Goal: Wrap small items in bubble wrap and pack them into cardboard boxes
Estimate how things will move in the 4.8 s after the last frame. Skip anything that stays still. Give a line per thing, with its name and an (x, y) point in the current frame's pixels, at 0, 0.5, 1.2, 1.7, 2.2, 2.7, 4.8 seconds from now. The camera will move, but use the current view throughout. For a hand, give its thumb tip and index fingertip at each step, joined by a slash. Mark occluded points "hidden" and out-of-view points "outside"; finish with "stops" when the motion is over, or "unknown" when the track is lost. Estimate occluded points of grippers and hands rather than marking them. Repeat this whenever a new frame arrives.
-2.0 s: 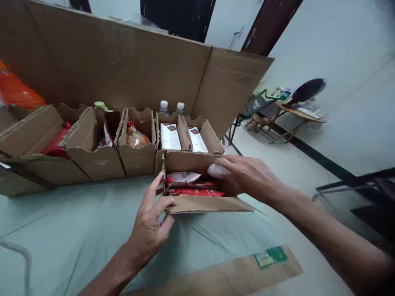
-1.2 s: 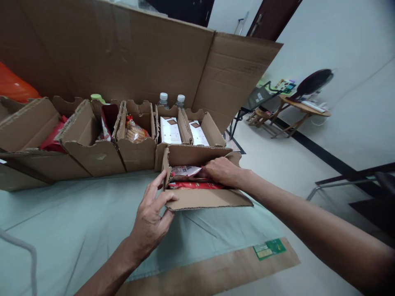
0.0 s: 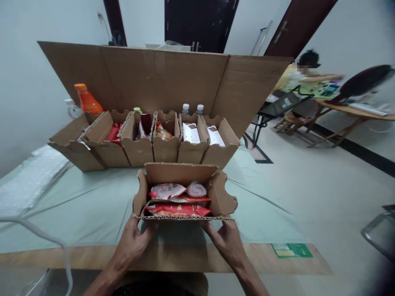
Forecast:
cardboard box with red snack packets: (183, 197) (167, 201) (163, 194) (168, 197) (167, 198) (171, 198) (283, 194)
left hand: (156, 219)/(152, 203) (149, 218)/(143, 195) (139, 223)/(138, 207) (140, 227)/(133, 211) (139, 227)/(132, 218) (141, 226)/(138, 213) (178, 222)/(177, 201)
right hand: (202, 217)/(203, 213) (200, 218)/(202, 216) (191, 220)/(195, 218) (188, 228)/(191, 216) (193, 227)/(194, 212) unknown

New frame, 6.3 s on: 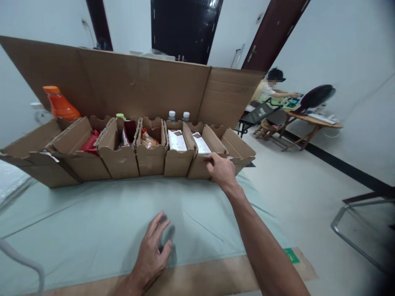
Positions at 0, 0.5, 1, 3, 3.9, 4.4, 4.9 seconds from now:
cardboard box with white carton: (204, 150) (204, 175) (203, 210) (158, 174) stops
long bubble wrap strip: hidden hidden hidden outside (132, 233) (147, 228) (132, 243)
left hand: (164, 238)/(170, 221) (170, 240)/(166, 211) (163, 230)/(163, 208) outside (75, 251)/(86, 237) (94, 228)/(98, 212) (84, 209)/(91, 193)

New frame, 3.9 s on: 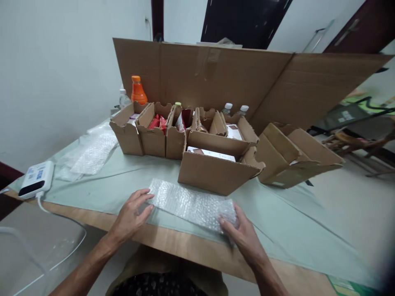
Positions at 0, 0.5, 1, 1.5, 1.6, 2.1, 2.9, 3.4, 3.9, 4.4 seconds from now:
long bubble wrap strip: (190, 206) (198, 208) (188, 214) (184, 206) (188, 206) (188, 206) (187, 212) (162, 217) (160, 193) (159, 191)
left hand: (151, 203)/(155, 197) (156, 193)/(157, 183) (151, 176)/(154, 167) (148, 172)/(153, 163) (144, 180)/(148, 169) (173, 211)/(175, 193) (143, 196)/(142, 198) (144, 185)/(152, 170) (147, 212)/(149, 196) (149, 214)/(148, 193)
right hand: (220, 214)/(223, 199) (239, 214)/(244, 204) (221, 234)/(224, 216) (217, 232)/(211, 221) (229, 222)/(226, 210) (179, 213)/(175, 198) (226, 217)/(226, 217) (172, 250)/(165, 247) (183, 217)/(182, 200) (173, 217)/(163, 214)

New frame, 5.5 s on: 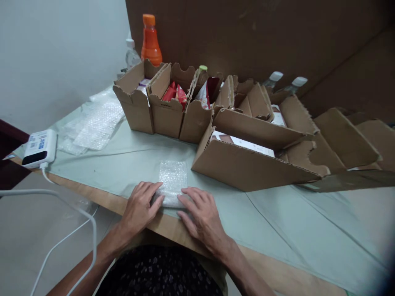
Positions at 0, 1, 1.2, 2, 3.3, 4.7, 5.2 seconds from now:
cardboard box with white carton: (250, 155) (250, 155) (250, 155) (250, 155) (250, 155) (192, 174) (238, 211)
long bubble wrap strip: (172, 189) (172, 201) (177, 211) (310, 151) (288, 163) (258, 223) (258, 223)
left hand: (160, 194)/(163, 185) (164, 205)/(157, 184) (175, 214)/(169, 184) (187, 215)/(194, 202) (193, 196)/(196, 184) (167, 193)/(160, 173) (191, 214)/(186, 198)
right hand: (181, 206)/(175, 195) (182, 207)/(176, 198) (189, 223)/(190, 198) (343, 143)/(355, 133) (340, 164)/(306, 169) (241, 212)/(246, 187) (264, 268)/(286, 250)

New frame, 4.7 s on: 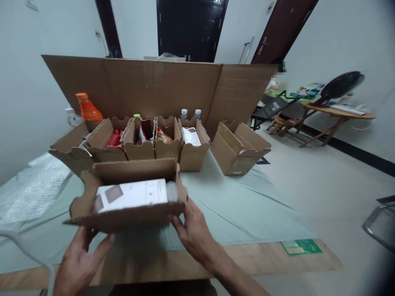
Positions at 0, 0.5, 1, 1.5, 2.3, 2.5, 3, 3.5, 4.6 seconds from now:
cardboard box with white carton: (131, 197) (172, 212) (177, 208) (260, 206) (234, 176) (226, 157) (217, 147) stops
cardboard box with white carton: (193, 145) (193, 145) (193, 145) (193, 145) (193, 145) (193, 145) (193, 145) (193, 145) (238, 217)
left hand: (116, 225)/(109, 209) (142, 235)/(140, 223) (152, 225)/(146, 206) (180, 235)/(180, 212) (180, 242)/(187, 228) (181, 242)/(187, 229) (181, 241)/(188, 228) (182, 240)/(189, 227) (187, 223)/(181, 199)
right hand: (176, 212)/(173, 192) (206, 252)/(211, 227) (214, 252)/(223, 196) (255, 237)/(306, 230) (222, 195)/(266, 191) (214, 171)/(248, 166) (209, 181)/(215, 168) (209, 169)/(210, 155) unknown

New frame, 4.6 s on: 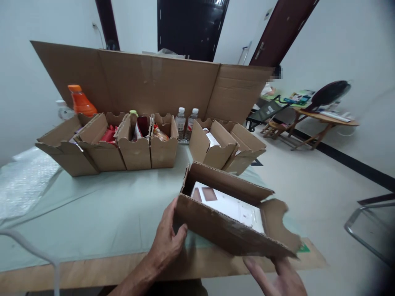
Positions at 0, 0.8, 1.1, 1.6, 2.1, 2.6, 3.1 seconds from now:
cardboard box with white carton: (231, 215) (155, 162) stops
short bubble wrap sheet: hidden (14, 183) (19, 180) (18, 178) (113, 235) (122, 249) (22, 248)
left hand: (180, 222)/(176, 197) (75, 206)/(74, 193) (4, 201)/outside (19, 189)/(19, 193) (130, 245)/(135, 243) (117, 227)/(118, 214) (35, 209)/(43, 196)

